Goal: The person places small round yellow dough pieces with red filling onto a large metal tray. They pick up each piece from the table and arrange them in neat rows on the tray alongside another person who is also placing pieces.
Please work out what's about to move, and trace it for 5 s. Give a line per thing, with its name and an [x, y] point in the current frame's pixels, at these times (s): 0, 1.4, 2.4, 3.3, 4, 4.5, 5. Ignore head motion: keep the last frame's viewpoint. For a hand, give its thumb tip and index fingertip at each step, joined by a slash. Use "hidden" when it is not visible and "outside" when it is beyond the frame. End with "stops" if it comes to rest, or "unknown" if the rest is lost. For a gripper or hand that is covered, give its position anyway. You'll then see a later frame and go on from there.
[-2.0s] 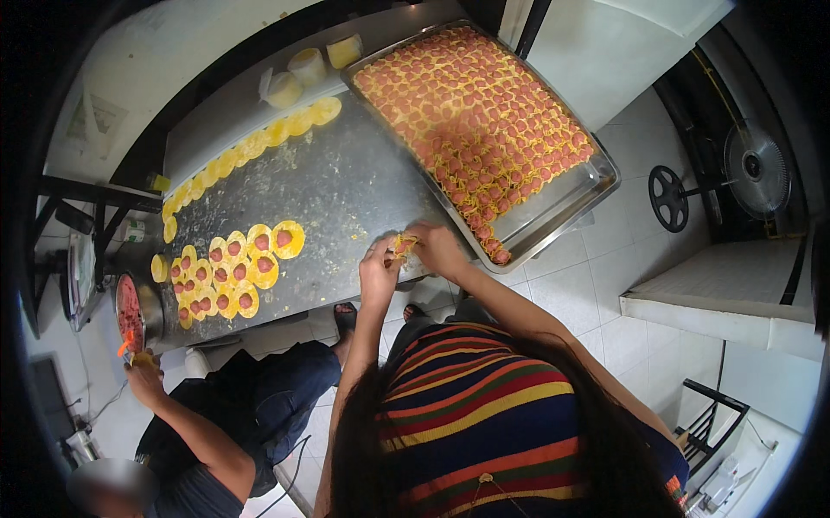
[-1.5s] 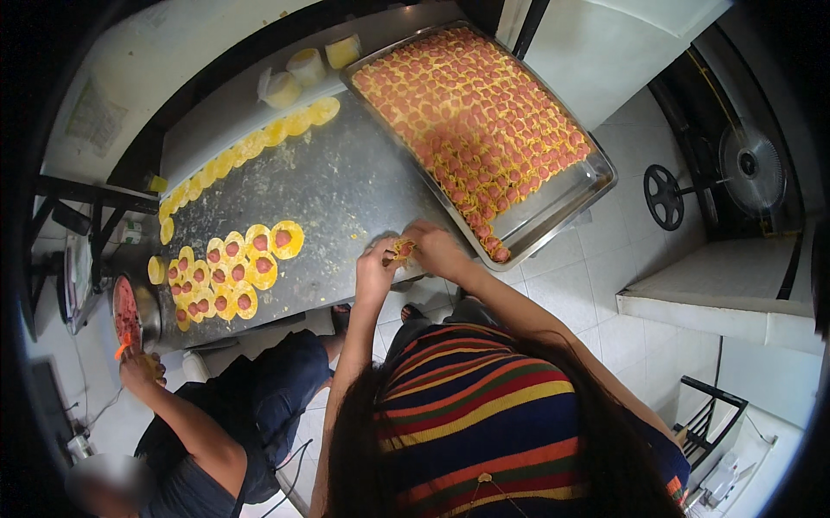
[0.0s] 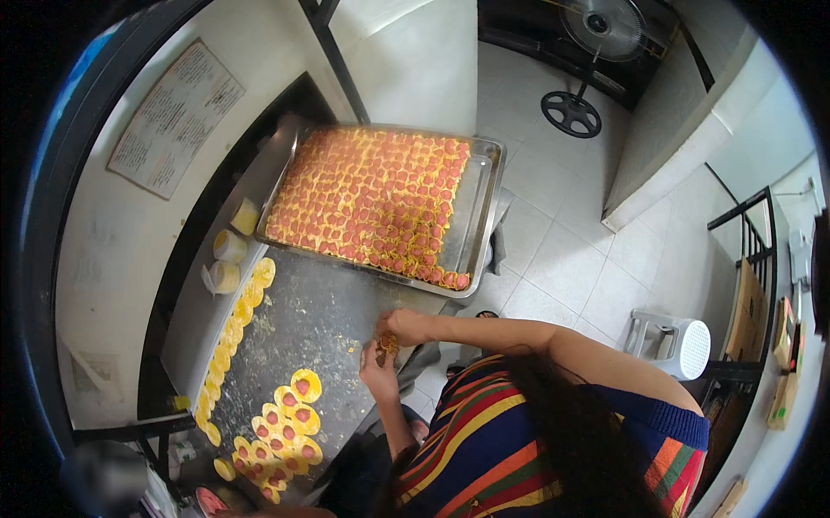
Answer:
yellow dumpling with red filling: [386, 343] [386, 340] [450, 252] [452, 257] [444, 260] stops
yellow dumpling with red filling: [305, 386] [305, 386] [305, 386] [305, 386] [305, 385] [345, 373] [395, 339]
left hand: [389, 353]/[376, 342] [388, 351]/[379, 339] [383, 358]/[371, 355] [382, 358]/[373, 357] [317, 394]/[319, 404] [336, 386]/[337, 372] [380, 349]/[374, 341]
right hand: [397, 339]/[386, 334] [392, 340]/[385, 333] [455, 261]/[441, 247] [454, 262]/[445, 250] [471, 243]/[463, 230] [389, 339]/[386, 336] [404, 322]/[400, 320]

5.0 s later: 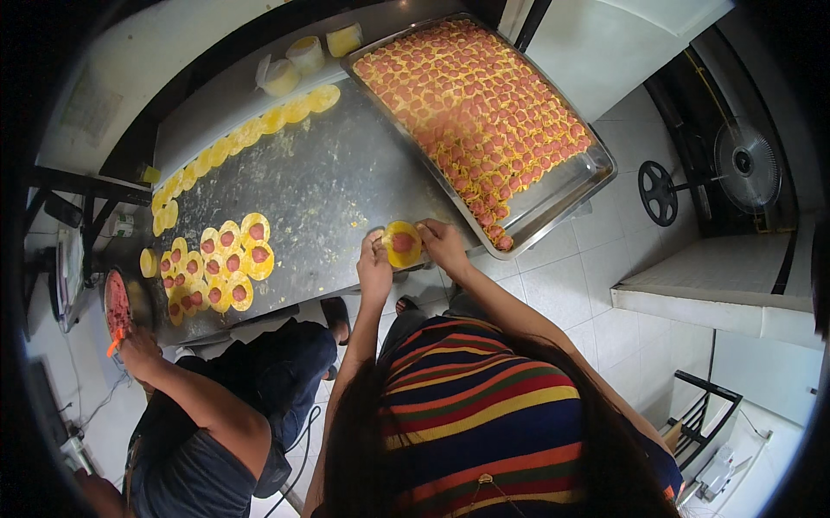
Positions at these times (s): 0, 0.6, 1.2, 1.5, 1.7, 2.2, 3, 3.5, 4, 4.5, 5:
left hand: [380, 242]/[379, 230] [388, 251]/[380, 231] [392, 258]/[390, 239] [396, 260]/[394, 240] [397, 260]/[393, 242] [404, 257]/[399, 239] [406, 253]/[399, 237] [394, 254]/[392, 238] stops
right hand: [418, 234]/[415, 230] [412, 253]/[407, 233] [420, 244]/[412, 229] [420, 248]/[410, 233] [418, 249]/[405, 234] [420, 249]/[410, 235] [421, 245]/[409, 232] [408, 247]/[402, 234] [407, 246]/[403, 235] [406, 252]/[399, 237] [403, 245]/[396, 237]

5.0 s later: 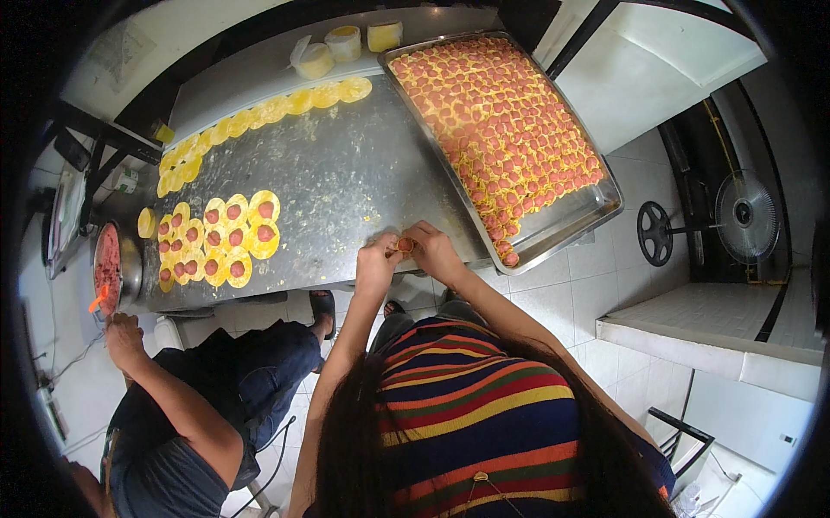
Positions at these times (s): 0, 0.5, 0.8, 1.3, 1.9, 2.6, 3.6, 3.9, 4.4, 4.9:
yellow dumpling with red filling: [405, 245] [411, 248] [532, 239] [515, 241] [513, 241] [513, 241] hidden hidden hidden hidden
yellow dumpling with red filling: [265, 236] [265, 236] [265, 236] [277, 245] [302, 247] [369, 249] [405, 241] [407, 236] [417, 239] [416, 243]
left hand: [400, 253]/[394, 237] [273, 260]/[264, 271] [265, 252]/[255, 267] [282, 253]/[274, 260] [293, 263]/[292, 260] [344, 254]/[354, 243] [398, 253]/[395, 237] [403, 248]/[395, 235] [400, 246]/[399, 230] [403, 249]/[402, 238]
right hand: [411, 247]/[405, 238] [422, 256]/[413, 243] [527, 245]/[528, 224] [515, 247]/[517, 230] [512, 250]/[512, 235] [385, 236]/[380, 237] [416, 246]/[415, 231] [412, 246]/[414, 229] [428, 239]/[420, 228] [425, 244]/[414, 231]

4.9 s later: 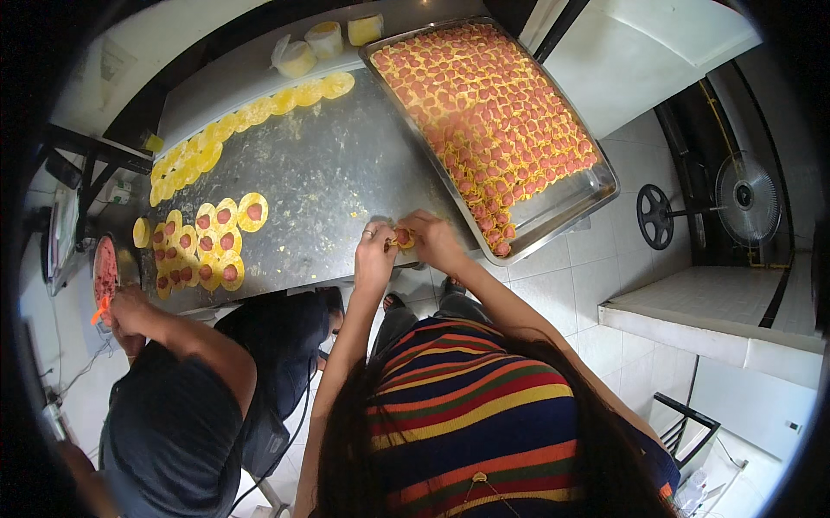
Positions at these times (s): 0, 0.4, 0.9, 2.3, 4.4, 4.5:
yellow dumpling with red filling: [402, 237] [402, 237] [402, 239] [406, 232] [504, 231] [504, 231]
left hand: [393, 243]/[391, 232] [397, 248]/[392, 232] [396, 250]/[391, 235] [396, 242]/[395, 225] [420, 252]/[413, 235] [420, 254]/[412, 236]
right hand: [415, 237]/[403, 225] [413, 238]/[404, 225] [414, 240]/[402, 227] [415, 240]/[409, 226] [506, 238]/[512, 223] [505, 238]/[512, 224]

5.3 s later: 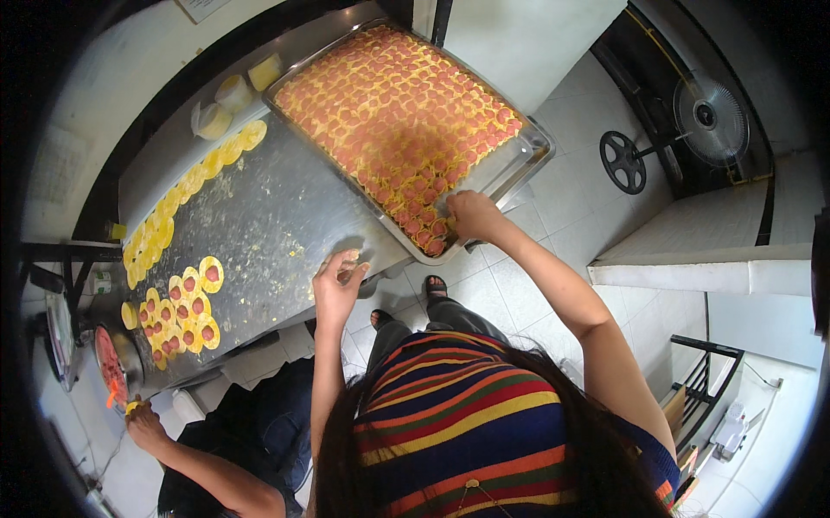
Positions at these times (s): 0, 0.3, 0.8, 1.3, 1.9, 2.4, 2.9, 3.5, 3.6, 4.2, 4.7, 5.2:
left hand: [363, 266]/[354, 253] [372, 270]/[362, 255] [370, 272]/[359, 258] [363, 274]/[352, 260] [358, 281]/[349, 268] [364, 284]/[353, 273] [370, 288]/[359, 279] [376, 290]/[365, 280] [376, 291]/[365, 281] [375, 293]/[365, 284] [374, 292]/[364, 283] [280, 290]/[277, 295]
right hand: [457, 230]/[455, 211] [448, 233]/[453, 206] [449, 236]/[454, 219] [454, 227]/[452, 223] [457, 231]/[448, 232] [450, 229]/[442, 229] [440, 222]/[428, 218] [440, 224]/[429, 221] [439, 223]/[428, 219] [451, 227]/[452, 229] [446, 225]/[440, 226] [454, 216]/[443, 210]

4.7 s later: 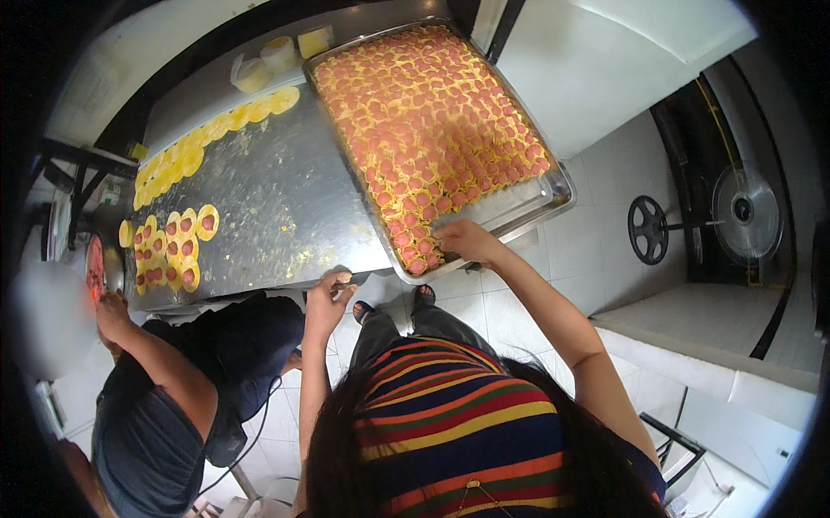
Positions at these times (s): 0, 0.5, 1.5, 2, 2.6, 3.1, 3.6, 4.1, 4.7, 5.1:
yellow dumpling with red filling: [207, 223] [207, 223] [223, 239] [286, 235] [311, 244] [321, 250] [322, 251] [314, 253] [306, 255] [295, 248]
left hand: [351, 289]/[345, 277] [265, 258]/[262, 261] [215, 247]/[222, 236] [269, 242]/[283, 232] [296, 244]/[308, 233] [310, 246]/[319, 237] [316, 238]/[321, 236] [307, 256]/[308, 243] [310, 262]/[311, 250] [308, 257]/[304, 251]
right hand: [441, 246]/[435, 244] [450, 239]/[442, 229] [445, 242]/[434, 233] [438, 246]/[431, 232] [446, 245]/[440, 229] [354, 232]/[349, 234] [348, 234]/[344, 237] [345, 248]/[342, 240] [326, 256]/[321, 244] [317, 254]/[314, 237]

